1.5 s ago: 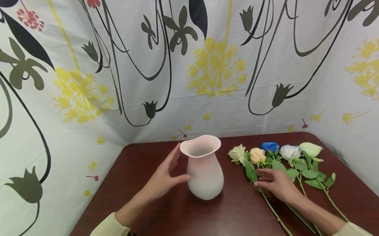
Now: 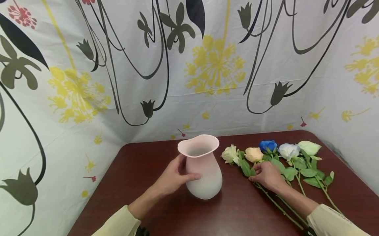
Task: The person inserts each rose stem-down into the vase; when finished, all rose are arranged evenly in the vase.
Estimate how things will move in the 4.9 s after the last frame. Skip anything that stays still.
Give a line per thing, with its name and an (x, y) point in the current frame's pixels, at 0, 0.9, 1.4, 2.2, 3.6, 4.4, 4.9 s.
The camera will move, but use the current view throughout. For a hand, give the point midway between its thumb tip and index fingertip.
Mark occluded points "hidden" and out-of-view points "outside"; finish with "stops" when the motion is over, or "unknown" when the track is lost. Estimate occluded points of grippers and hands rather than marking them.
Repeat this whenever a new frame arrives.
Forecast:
cream rose: (230, 155) (228, 148) (235, 133) (285, 97) (367, 70) (301, 80) (269, 89)
right hand: (255, 178) (254, 172) (257, 162) (269, 137) (292, 102) (255, 115) (235, 124)

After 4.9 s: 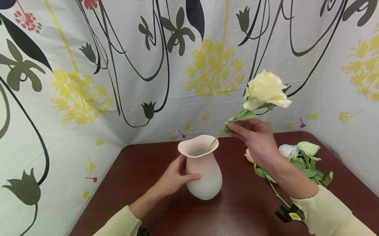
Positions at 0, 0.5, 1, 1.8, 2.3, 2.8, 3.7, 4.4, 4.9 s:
cream rose: (266, 90) (202, 129) (210, 127) (214, 125) stops
right hand: (234, 124) (213, 135) (212, 138) (228, 135) (245, 133) (263, 141) (270, 163) (270, 169) (268, 173)

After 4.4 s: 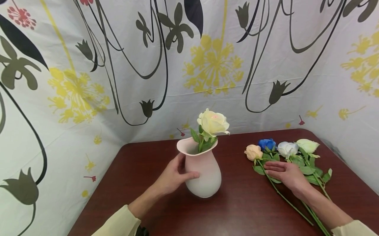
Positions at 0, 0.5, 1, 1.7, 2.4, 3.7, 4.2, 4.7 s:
peach rose: (253, 153) (251, 154) (247, 159) (241, 160) (236, 152) (245, 131) (253, 124) (269, 112)
right hand: (269, 167) (267, 171) (265, 174) (265, 171) (261, 164) (263, 151) (268, 147) (272, 141)

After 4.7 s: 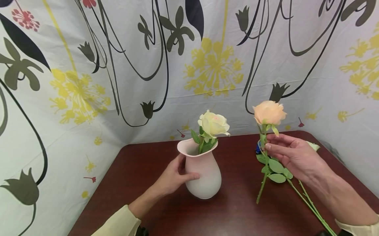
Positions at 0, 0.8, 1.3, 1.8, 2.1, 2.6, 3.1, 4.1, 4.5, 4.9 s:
peach rose: (269, 113) (289, 105) (304, 100) (323, 93) (331, 93) (327, 98) (310, 101) (265, 114) (247, 126) (214, 138)
right hand: (271, 142) (279, 131) unknown

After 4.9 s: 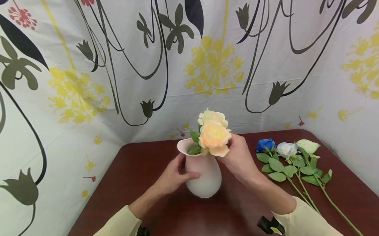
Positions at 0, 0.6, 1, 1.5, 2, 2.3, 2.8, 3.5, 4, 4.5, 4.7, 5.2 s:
blue rose: (265, 145) (265, 145) (265, 145) (265, 145) (265, 145) (265, 145) (265, 145) (265, 145) (263, 145) (261, 145) (261, 143) (258, 138)
right hand: (212, 139) (218, 143) (228, 146) (245, 148) (270, 148) (281, 150) (285, 155) (283, 161) (280, 162) (279, 162) (279, 160) (278, 156)

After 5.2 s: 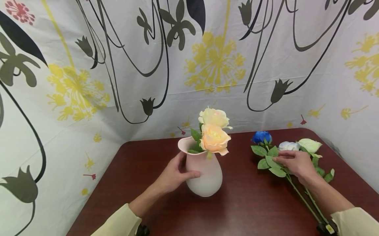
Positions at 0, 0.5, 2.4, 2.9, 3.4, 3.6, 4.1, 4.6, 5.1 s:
blue rose: (262, 138) (262, 126) (361, 54) (356, 52) (351, 50) (349, 49) (320, 46) (295, 45) (268, 53)
right hand: (279, 155) (278, 147) (316, 87) unknown

